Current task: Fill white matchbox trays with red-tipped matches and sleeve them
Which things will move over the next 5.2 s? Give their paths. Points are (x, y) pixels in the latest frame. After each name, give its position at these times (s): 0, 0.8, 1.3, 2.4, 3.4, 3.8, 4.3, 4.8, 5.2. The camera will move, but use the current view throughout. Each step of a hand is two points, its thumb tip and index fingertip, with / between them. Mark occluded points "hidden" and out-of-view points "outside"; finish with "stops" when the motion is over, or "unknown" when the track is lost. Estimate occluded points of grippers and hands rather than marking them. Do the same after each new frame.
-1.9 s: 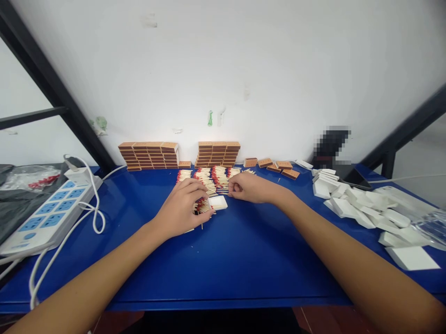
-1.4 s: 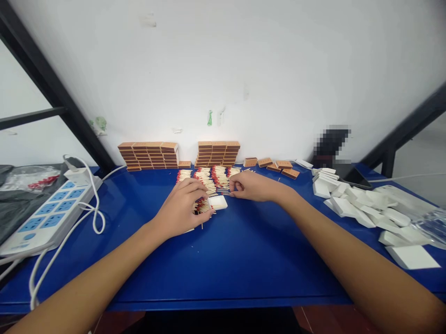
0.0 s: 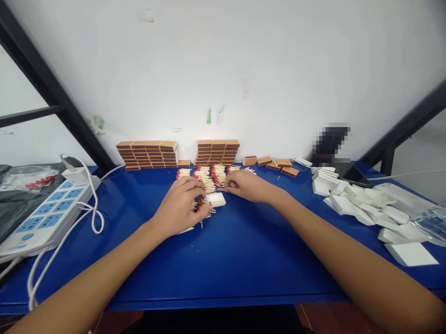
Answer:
right hand: (228, 190)/(229, 192) (226, 182)/(229, 187) (232, 189)/(237, 190) (229, 190)/(230, 192) (224, 192)/(224, 194) (230, 183)/(233, 183) (230, 186)/(235, 188) (228, 188)/(233, 188) (228, 185)/(231, 187)

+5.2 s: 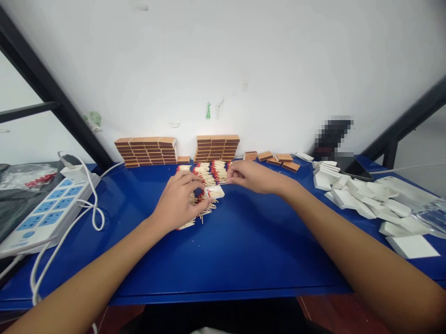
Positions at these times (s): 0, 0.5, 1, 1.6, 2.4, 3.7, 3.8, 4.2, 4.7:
white matchbox tray: (215, 192) (214, 192) (209, 183) (209, 184) (214, 187) stops
left hand: (211, 198)/(207, 190) (211, 198)/(207, 189) (206, 189)/(201, 184) (206, 190)/(200, 185) (210, 194)/(207, 185) (213, 196)/(209, 188) stops
right hand: (228, 181)/(231, 183) (225, 179)/(228, 182) (226, 182)/(225, 182) (226, 183)/(227, 184) (221, 180)/(224, 182) (218, 193)/(220, 193) (219, 192)/(220, 194) (217, 188)/(220, 191) (221, 189)/(222, 192)

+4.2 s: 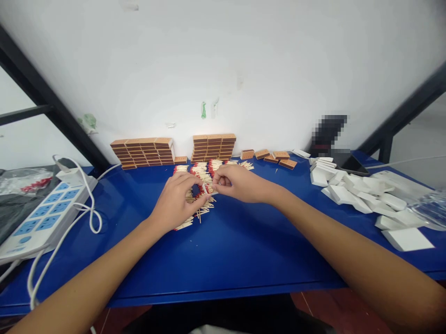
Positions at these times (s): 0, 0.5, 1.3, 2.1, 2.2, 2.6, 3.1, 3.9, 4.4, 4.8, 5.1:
white matchbox tray: (210, 187) (210, 188) (211, 190) (207, 181) (206, 181) (207, 181) (207, 182) (206, 180) (210, 185) (205, 178) (206, 179)
red-tipped match: hidden hidden hidden hidden hidden hidden hidden (222, 180) (212, 183) hidden hidden
left hand: (211, 196)/(206, 187) (212, 197)/(208, 187) (213, 199)/(208, 189) (203, 187)/(197, 182) (203, 188)/(198, 182) (203, 188)/(198, 184) (202, 188)/(198, 184) (203, 188)/(197, 181) (208, 193)/(203, 185) (202, 187)/(197, 181) (203, 187)/(198, 181)
right hand: (215, 188)/(218, 190) (219, 188)/(219, 192) (221, 191)/(221, 194) (227, 181)/(227, 180) (227, 181)/(226, 180) (229, 178)/(228, 178) (229, 177)/(230, 181) (229, 177)/(230, 181) (216, 185)/(219, 186) (225, 178)/(225, 179) (225, 181)/(226, 183)

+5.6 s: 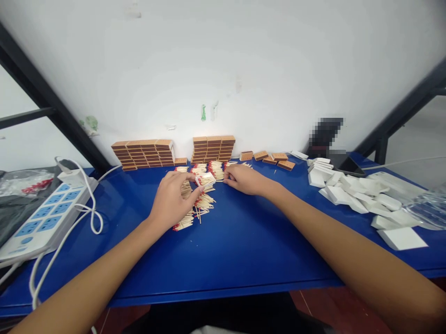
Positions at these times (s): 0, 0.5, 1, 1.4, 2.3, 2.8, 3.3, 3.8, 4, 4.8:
right hand: (226, 180)/(227, 182) (224, 170)/(225, 173) (218, 178)/(219, 180) (223, 181)/(223, 182) (219, 175)/(221, 177) (224, 173)/(225, 175) (227, 179)/(227, 182) (225, 184)/(224, 186) (224, 185)/(224, 185) (223, 171)/(225, 174)

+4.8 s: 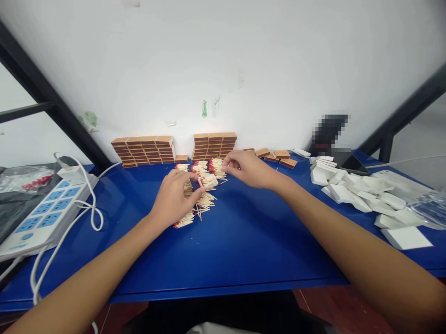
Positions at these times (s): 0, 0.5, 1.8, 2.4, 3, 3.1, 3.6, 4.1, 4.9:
red-tipped match: hidden hidden (220, 181) (218, 181) (223, 176) (223, 173) (219, 205) (219, 204) (221, 181)
left hand: (204, 188)/(200, 181) (208, 190)/(203, 183) (202, 185)/(197, 179) (202, 185)/(198, 180) (203, 186)/(198, 180) (203, 186)/(198, 181) (207, 190)/(202, 183) (206, 186)/(202, 178) (212, 193)/(208, 183)
right hand: (223, 168)/(225, 171) (218, 176)/(220, 179) (224, 180)/(226, 181) (223, 180)/(224, 181) (225, 176)/(225, 177) (226, 172)/(226, 174) (234, 174)/(235, 176) (223, 203)/(225, 210) (226, 180)/(227, 183)

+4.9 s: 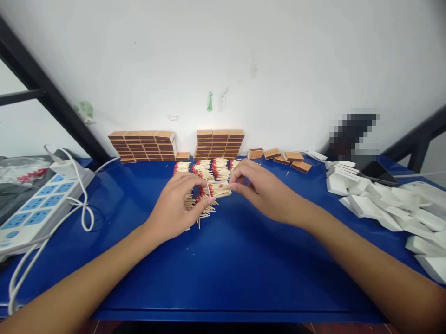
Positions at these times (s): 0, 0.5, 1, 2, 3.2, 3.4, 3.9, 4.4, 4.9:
white matchbox tray: (219, 189) (217, 192) (218, 192) (220, 201) (218, 196) (220, 198) (219, 196) (216, 194) (212, 190)
left hand: (213, 199)/(209, 187) (215, 202)/(211, 189) (214, 204)/(211, 188) (219, 211)/(218, 197) (215, 206)/(212, 192) (217, 207)/(214, 192) (216, 205)/(213, 192) (214, 204)/(209, 190) (212, 200)/(207, 186)
right hand: (230, 186)/(232, 189) (224, 193)/(224, 193) (222, 202)/(222, 191) (222, 205)/(222, 208) (234, 181)/(231, 180) (231, 182)/(231, 185) (226, 180)/(227, 182) (235, 186)/(237, 190) (234, 187)/(232, 188)

